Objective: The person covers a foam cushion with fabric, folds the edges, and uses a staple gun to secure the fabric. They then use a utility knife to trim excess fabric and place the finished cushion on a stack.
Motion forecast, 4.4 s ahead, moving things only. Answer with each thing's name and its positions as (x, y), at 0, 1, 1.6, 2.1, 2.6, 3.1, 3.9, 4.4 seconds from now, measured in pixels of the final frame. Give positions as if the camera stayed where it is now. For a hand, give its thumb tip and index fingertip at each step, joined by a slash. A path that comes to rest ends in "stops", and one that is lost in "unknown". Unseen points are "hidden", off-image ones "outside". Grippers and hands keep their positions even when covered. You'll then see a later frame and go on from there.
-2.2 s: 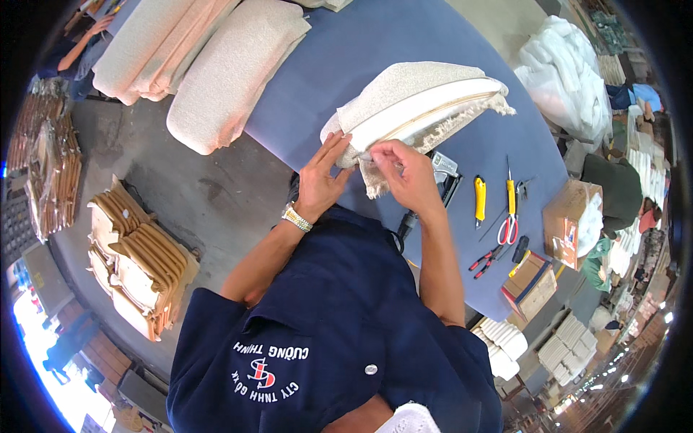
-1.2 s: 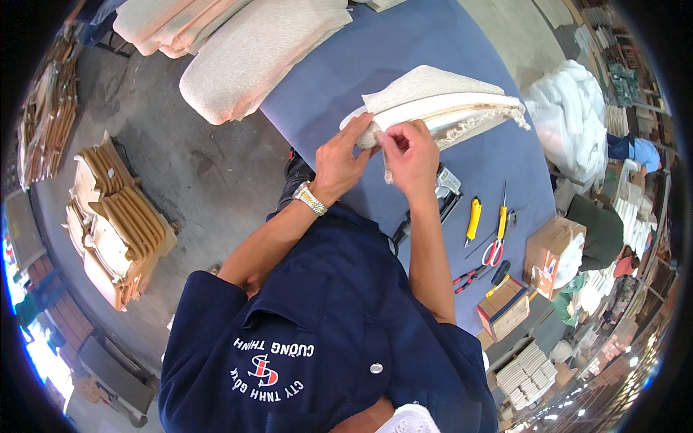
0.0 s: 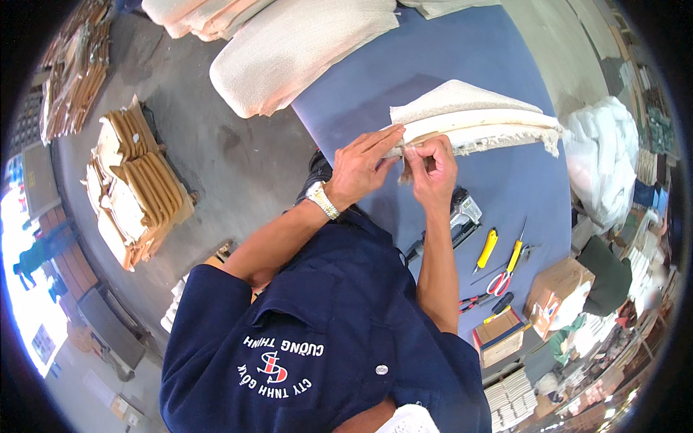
beige fabric-covered foam cushion: (472, 120) (473, 115) (472, 129) (467, 123) (468, 123) (467, 124) (469, 134) (463, 138)
silver pneumatic staple gun: (461, 218) (461, 218) (462, 218) (446, 195) (434, 187) (427, 186) (428, 198) (415, 197)
left hand: (394, 158)/(399, 128) (390, 148)/(401, 119) (391, 156)/(404, 126) (395, 159)/(407, 129) (396, 160)/(407, 132) (391, 165)/(403, 130) (391, 169)/(398, 132) (388, 172)/(392, 137)
right hand: (406, 150)/(416, 155) (414, 140)/(419, 134) (454, 224)/(483, 213) (423, 210)/(446, 167) (418, 202)/(433, 160) (416, 198)/(428, 155) (411, 205)/(429, 172) (400, 208)/(418, 171)

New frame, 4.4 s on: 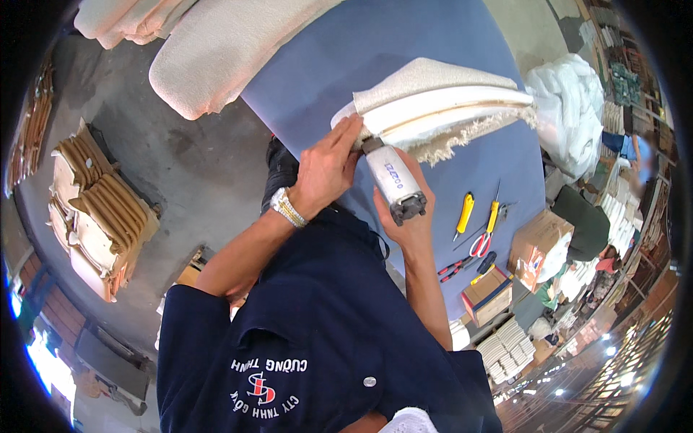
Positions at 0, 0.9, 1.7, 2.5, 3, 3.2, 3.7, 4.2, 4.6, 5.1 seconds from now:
beige fabric-covered foam cushion: (435, 109) (442, 101) (400, 132) (398, 121) (380, 113) (396, 114) (401, 114) (389, 114) (396, 114) (397, 119)
silver pneumatic staple gun: (393, 180) (414, 218) (417, 230) stops
yellow utility knife: (465, 214) (465, 214) (465, 214) (465, 214) (465, 214) (457, 210) (511, 177) (496, 101) (490, 102) (482, 103)
left hand: (357, 154)/(358, 117) (348, 134)/(365, 137) (283, 143)/(316, 111) (428, 42)/(422, 19) (430, 31)/(428, 27) (442, 40)/(440, 36) (443, 41)/(433, 36) (439, 40)/(432, 36) (445, 42)/(438, 39) (447, 44)/(439, 40)
right hand: (376, 192)/(391, 150) (403, 224)/(425, 207) (462, 193)/(502, 176) (361, 172)/(389, 161) (421, 187)/(432, 178) (455, 216)/(470, 214) (505, 165)/(510, 164) (471, 78)/(483, 74) (466, 80)/(480, 77) (463, 82)/(471, 80)

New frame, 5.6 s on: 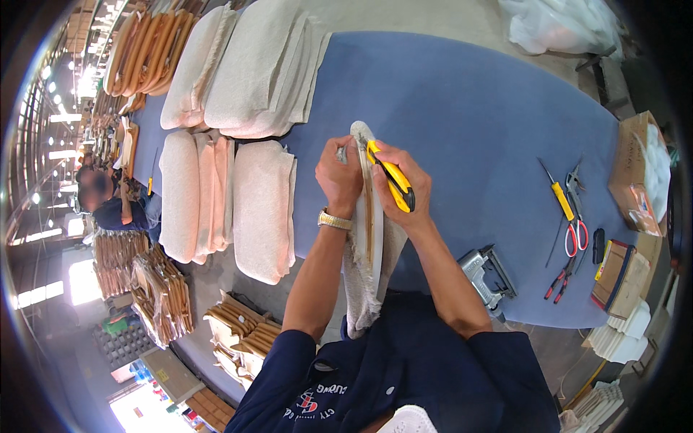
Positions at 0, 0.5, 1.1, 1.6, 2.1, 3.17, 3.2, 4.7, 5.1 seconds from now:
beige fabric-covered foam cushion: (368, 228) (369, 229) (361, 228) (357, 228) (362, 222) (344, 232) (341, 230) (376, 255) (378, 241)
yellow utility knife: (390, 175) (390, 180) (389, 185) (393, 180) (483, 177) (502, 186) stops
left hand: (352, 140)/(349, 140) (355, 138)/(351, 138) (353, 134)/(349, 127) (344, 132)/(343, 125) (340, 146)/(335, 128) (351, 161)/(316, 128) (342, 162)/(307, 131) (420, 258)/(416, 235) (434, 247)/(444, 239)
right hand: (379, 165)/(381, 155) (378, 174)/(381, 160) (374, 175)/(378, 165) (379, 171)/(382, 160) (473, 180)/(484, 169) (386, 213)/(384, 189) (392, 215)/(390, 194) (468, 202)/(462, 189) (442, 217)/(453, 212)

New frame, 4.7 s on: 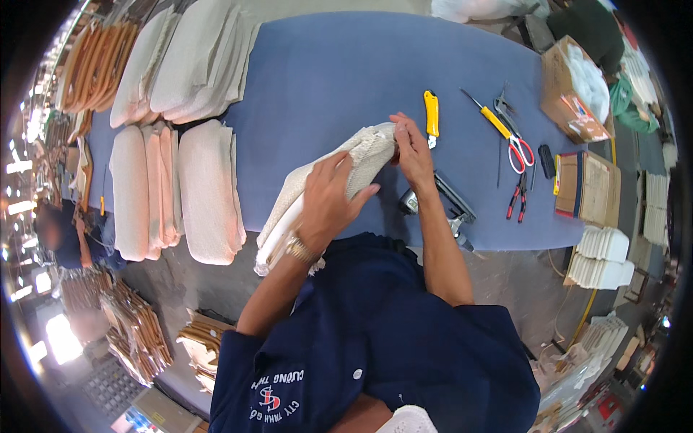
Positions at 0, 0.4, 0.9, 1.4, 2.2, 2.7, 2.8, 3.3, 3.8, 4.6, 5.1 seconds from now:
beige fabric-covered foam cushion: (319, 192) (317, 174) (341, 195) (339, 195) (342, 186) (338, 182) (340, 181) (340, 182) (341, 182) (338, 179) (337, 175)
silver pneumatic staple gun: (442, 207) (442, 207) (442, 207) (442, 207) (442, 207) (442, 207) (442, 207) (442, 207) (442, 207) (435, 206) (423, 175)
left hand: (361, 181)/(352, 156) (374, 171)/(381, 160) (381, 168)/(388, 116) (375, 161)/(390, 126) (384, 145)/(390, 127) (397, 121)/(406, 115) (396, 124)/(405, 116) (390, 139)/(396, 114) (381, 157)/(394, 118) (388, 156)/(391, 126) (385, 161)/(392, 129)
right hand: (398, 126)/(391, 121) (375, 141)/(386, 138) (400, 144)/(405, 139) (397, 150)/(401, 147) (395, 144)/(394, 161) (390, 140)/(383, 155) (392, 139)/(384, 151) (394, 142)/(382, 149) (396, 145)/(381, 151) (424, 216)/(434, 185) (412, 185)/(424, 153)

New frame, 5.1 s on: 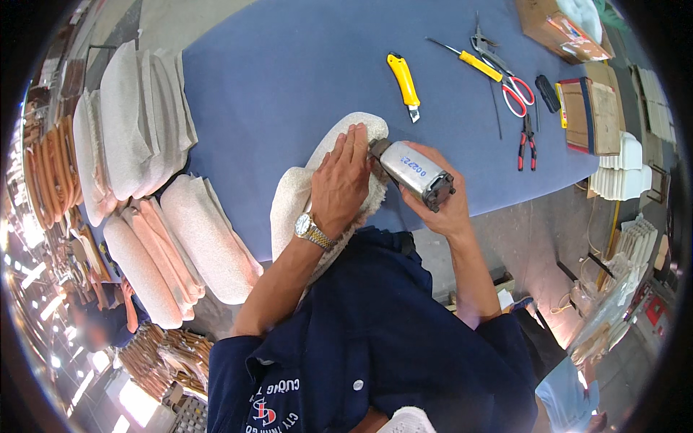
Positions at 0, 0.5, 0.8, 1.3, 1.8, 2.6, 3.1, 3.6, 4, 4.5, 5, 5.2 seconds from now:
beige fabric-covered foam cushion: (319, 200) (323, 196) (324, 195) (328, 186) (325, 186) (328, 181) (330, 203) (322, 191) (326, 202) (320, 203) (320, 209) (319, 210)
silver pneumatic staple gun: (413, 172) (412, 179) (417, 180) (411, 175) (408, 176) (406, 181) (435, 178) (449, 180) stops
yellow utility knife: (404, 83) (404, 83) (404, 83) (404, 83) (404, 83) (404, 83) (404, 83) (400, 75) (333, 79) (266, 132) (309, 157) (312, 157)
left hand: (366, 161)/(360, 125) (363, 163)/(362, 127) (365, 166)/(363, 126) (362, 174)/(366, 128) (362, 168)/(362, 128) (361, 171)/(364, 131) (367, 161)/(355, 124) (342, 119)/(321, 102) (340, 124)/(277, 80) (280, 144)/(260, 128) (318, 161)/(311, 127) (319, 162)/(315, 131)
right hand: (403, 190)/(406, 147) (400, 198)/(408, 154) (401, 198)/(411, 154) (399, 193)/(403, 149) (396, 194)/(403, 149) (392, 200)/(396, 155) (425, 193)/(431, 153) (398, 92)/(416, 81) (359, 83)/(350, 63) (342, 125)/(363, 124) (349, 114)/(357, 121) (351, 116)/(357, 124)

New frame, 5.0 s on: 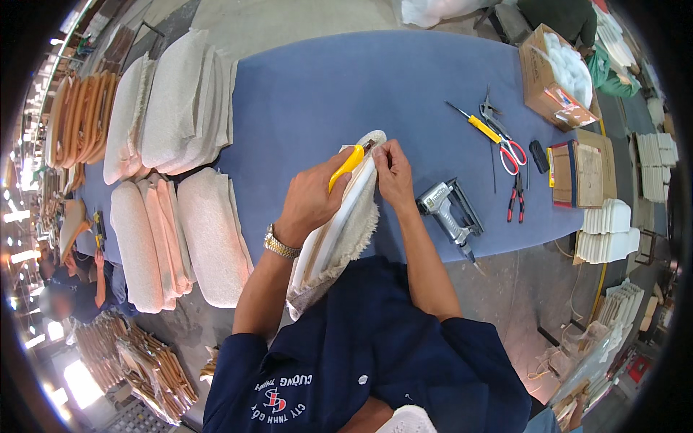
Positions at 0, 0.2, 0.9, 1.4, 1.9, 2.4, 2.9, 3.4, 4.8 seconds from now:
beige fabric-covered foam cushion: (335, 224) (334, 225) (335, 226) (335, 224) (341, 223) (339, 222) (340, 224) (342, 228) (349, 224)
yellow utility knife: (346, 167) (349, 168) (355, 169) (352, 170) (346, 184) (338, 191) (336, 189) (364, 183) (358, 184)
left hand: (349, 175)/(349, 148) (349, 176)/(350, 153) (356, 181)/(361, 155) (349, 184)/(355, 156) (348, 200)/(349, 170) (349, 202)/(341, 171) (347, 199)/(338, 171) (360, 200)/(363, 170) (353, 195)/(352, 165)
right hand: (376, 149)/(380, 157) (377, 151)/(380, 159) (380, 151)/(382, 162) (378, 150)/(380, 160) (380, 156)/(383, 163) (386, 158)/(391, 159) (386, 169)/(394, 170) (393, 166)/(391, 172) (380, 171)/(377, 179)

